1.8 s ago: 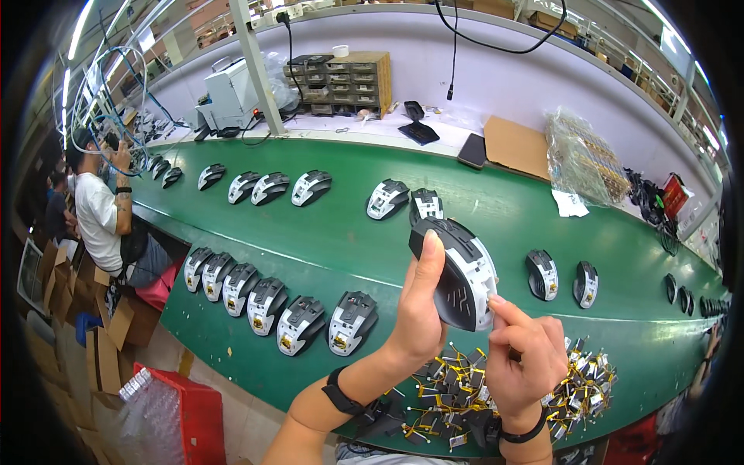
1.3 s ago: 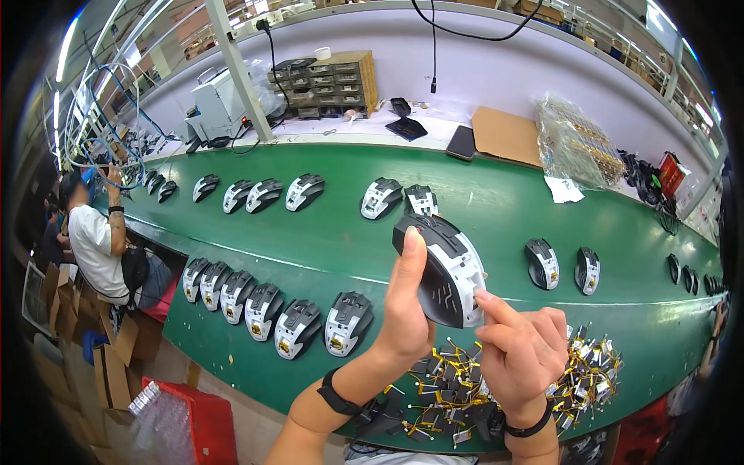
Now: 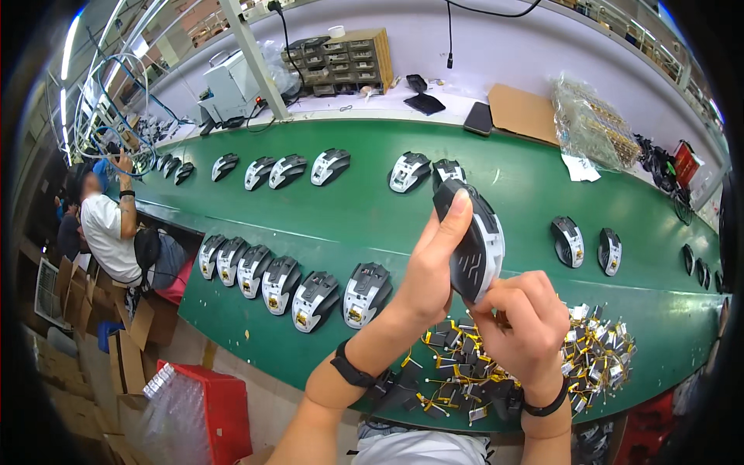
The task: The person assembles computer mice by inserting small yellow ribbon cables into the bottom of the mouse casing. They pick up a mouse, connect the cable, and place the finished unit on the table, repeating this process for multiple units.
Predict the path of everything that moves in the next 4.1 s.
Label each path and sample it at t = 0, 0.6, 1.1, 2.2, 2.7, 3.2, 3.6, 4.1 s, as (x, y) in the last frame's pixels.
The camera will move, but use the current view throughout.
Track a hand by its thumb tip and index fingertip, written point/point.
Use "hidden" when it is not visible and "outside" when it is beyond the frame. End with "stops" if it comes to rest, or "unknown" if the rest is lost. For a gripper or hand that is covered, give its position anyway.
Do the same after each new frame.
black and silver computer mouse: (474, 242) (464, 223) (470, 229) (496, 197) (497, 191) (486, 188) (481, 179) (530, 191)
small battery with yellow cable: hidden (565, 261) (500, 267) hidden hidden hidden hidden hidden
left hand: (442, 192)/(487, 214) (403, 181)/(465, 160) (422, 186)/(480, 171) (465, 172)/(491, 174) (453, 172)/(480, 167) (436, 171)/(459, 165) (428, 163)/(457, 159) (481, 182)/(493, 166)
right hand: (486, 301)/(489, 301) (541, 279)/(551, 251) (499, 284)/(511, 247) (503, 259)/(509, 253) (499, 258)/(504, 242) (476, 285)/(482, 243) (463, 300)/(461, 257) (507, 266)/(533, 194)

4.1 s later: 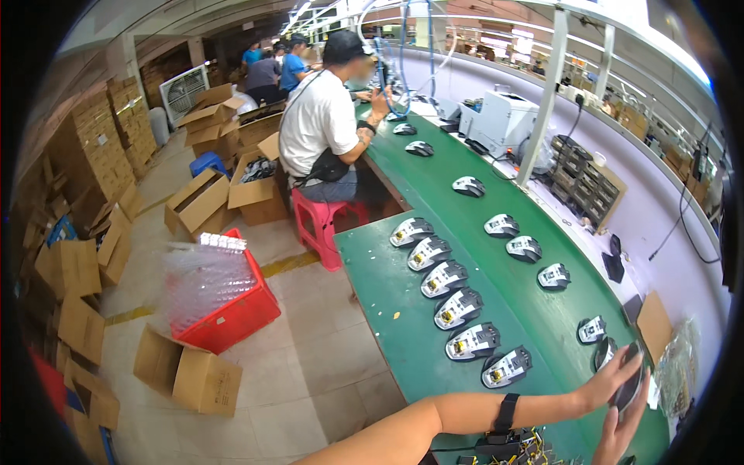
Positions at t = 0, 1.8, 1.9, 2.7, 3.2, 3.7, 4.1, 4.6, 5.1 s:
black and silver computer mouse: (628, 379) (626, 436) stops
black and silver computer mouse: (604, 353) (618, 342) (618, 343) (606, 451) outside outside outside (498, 459) (504, 457)
left hand: (633, 353)/(636, 348) (633, 332)/(632, 344) (633, 335)/(633, 346) (614, 460)/(635, 419) outside outside/(536, 460) (527, 447)/(534, 447) (518, 437)/(529, 442) (523, 443)/(540, 432)
right hand: (615, 405)/(648, 377) (536, 451)/(538, 445) (539, 448)/(540, 443) unknown

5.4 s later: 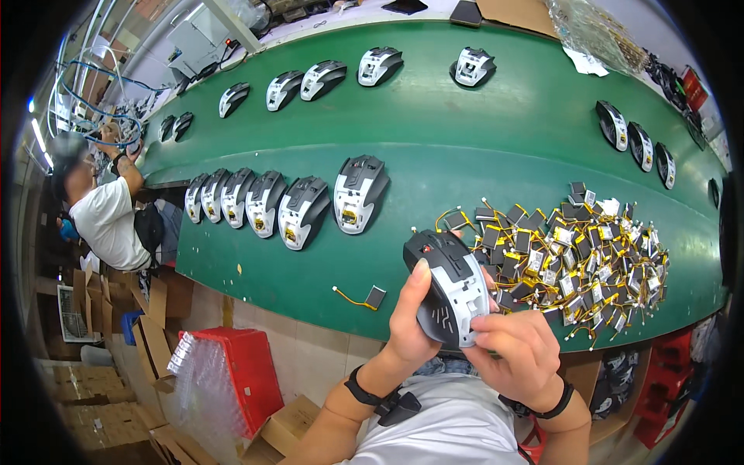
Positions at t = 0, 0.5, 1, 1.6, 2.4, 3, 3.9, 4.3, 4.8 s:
black and silver computer mouse: (448, 288) (452, 273) (440, 254) (431, 258) (448, 268) (464, 274) (472, 266) (465, 261) (458, 261)
small battery with yellow cable: (523, 345) (509, 322) (538, 302) (467, 307) (488, 327) (476, 337) (482, 309) (479, 294) (473, 298)
left hand: (411, 261)/(460, 234) (414, 256)/(462, 222) (391, 263)/(445, 213) (392, 252)/(444, 214) (425, 247)/(468, 225) (423, 241)/(488, 228) (420, 237)/(471, 215) (396, 247)/(453, 212) (408, 235)/(466, 218)
right hand: (469, 342)/(480, 336) (490, 334)/(510, 318) (539, 303)/(538, 284) (466, 323)/(480, 292) (474, 343)/(484, 312) (490, 356)/(482, 347) (491, 330)/(502, 317) (482, 324)/(489, 305) (498, 333)/(487, 317)

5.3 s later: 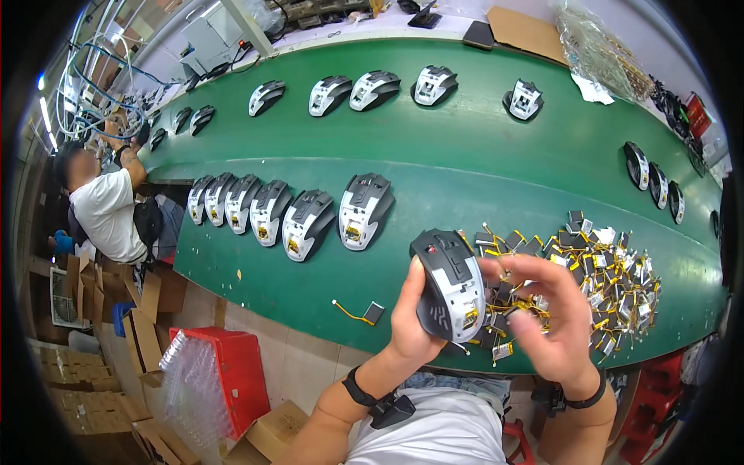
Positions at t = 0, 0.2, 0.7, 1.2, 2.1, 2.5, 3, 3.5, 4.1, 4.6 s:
black and silver computer mouse: (449, 286) (469, 265) (548, 223) (609, 184) stops
black and silver computer mouse: (524, 100) (524, 100) (524, 100) (491, 124) (310, 283) (358, 291) (391, 310) (411, 302) (410, 294) (419, 289)
small battery with yellow cable: (470, 319) hidden hidden hidden (612, 199) stops
small battery with yellow cable: hidden hidden hidden hidden (451, 249) (500, 294) (525, 285) hidden hidden hidden
left hand: (412, 257)/(464, 236) (428, 262)/(455, 219) (397, 289)/(406, 246) (375, 264)/(378, 221) (307, 260)/(350, 228) (362, 269)/(404, 225) (386, 300)/(429, 232) (394, 266)/(428, 224) (390, 256)/(438, 234) (395, 254)/(458, 242)
right hand: (514, 319)/(518, 263) (470, 317)/(471, 240) (553, 117)/(568, 104) (500, 133)/(483, 103) (422, 265)/(429, 258) (467, 308)/(466, 299) (497, 287)/(503, 281) (491, 337)/(482, 323) (485, 331)/(478, 317) (491, 334)/(485, 317)

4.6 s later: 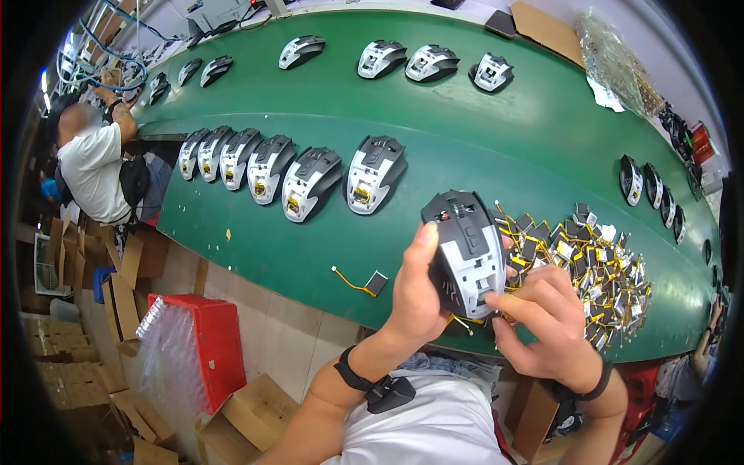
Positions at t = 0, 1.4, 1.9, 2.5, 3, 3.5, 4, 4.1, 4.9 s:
black and silver computer mouse: (465, 255) (451, 244) (474, 247) (480, 253) (502, 270) (498, 266) (478, 246) stops
small battery with yellow cable: hidden (497, 334) (501, 293) (494, 296) (501, 323) (504, 311) (495, 289) (498, 283) (490, 291)
left hand: (420, 219)/(484, 216) (398, 229)/(446, 189) (422, 219)/(491, 215) (442, 217)/(495, 220) (480, 238)/(507, 228) (467, 228)/(503, 224) (429, 215)/(489, 210) (422, 217)/(485, 204) (430, 213)/(496, 215)
right hand: (508, 316)/(508, 298) (487, 348)/(488, 310) (492, 301)/(503, 274) (488, 322)/(498, 293) (499, 323)/(521, 313) (507, 315)/(524, 302) (502, 300)/(516, 295) (496, 296)/(513, 289) (521, 323)/(517, 315)

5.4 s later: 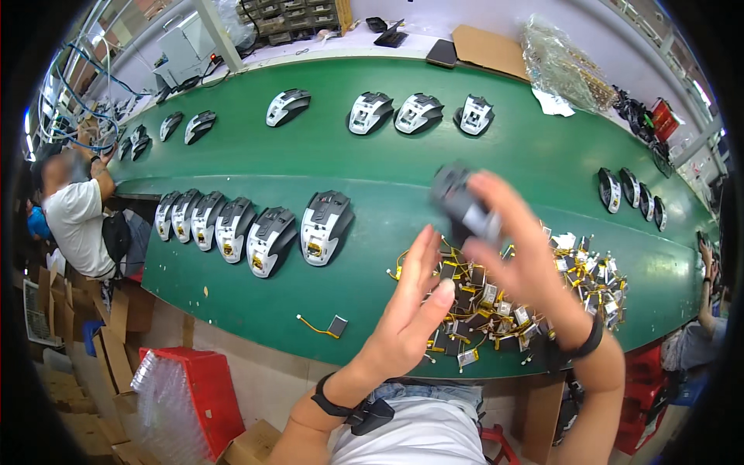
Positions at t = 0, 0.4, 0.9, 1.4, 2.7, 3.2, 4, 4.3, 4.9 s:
black and silver computer mouse: (467, 207) (567, 171) stops
black and silver computer mouse: (474, 115) (474, 115) (478, 112) (203, 291) (301, 302) (363, 305) (372, 295) (390, 299) (384, 330)
small battery with yellow cable: (538, 226) (572, 181) (573, 183) stops
small battery with yellow cable: hidden hidden hidden hidden (430, 333) (440, 343) (454, 357) (451, 362) hidden
left hand: (444, 290)/(442, 234) outside (329, 307)/(335, 245) (169, 300)/(208, 247) (286, 313)/(344, 251) (327, 277)/(373, 244) (336, 270)/(382, 241) (353, 279)/(393, 246) (377, 326)/(364, 252)
right hand: (475, 245)/(483, 180) (537, 142)/(548, 123) (477, 121)/(473, 112) (321, 297)/(317, 278) (398, 319)/(396, 311) (428, 352)/(415, 334) (434, 336)/(424, 329) (438, 341)/(426, 335) (429, 359)/(413, 342)

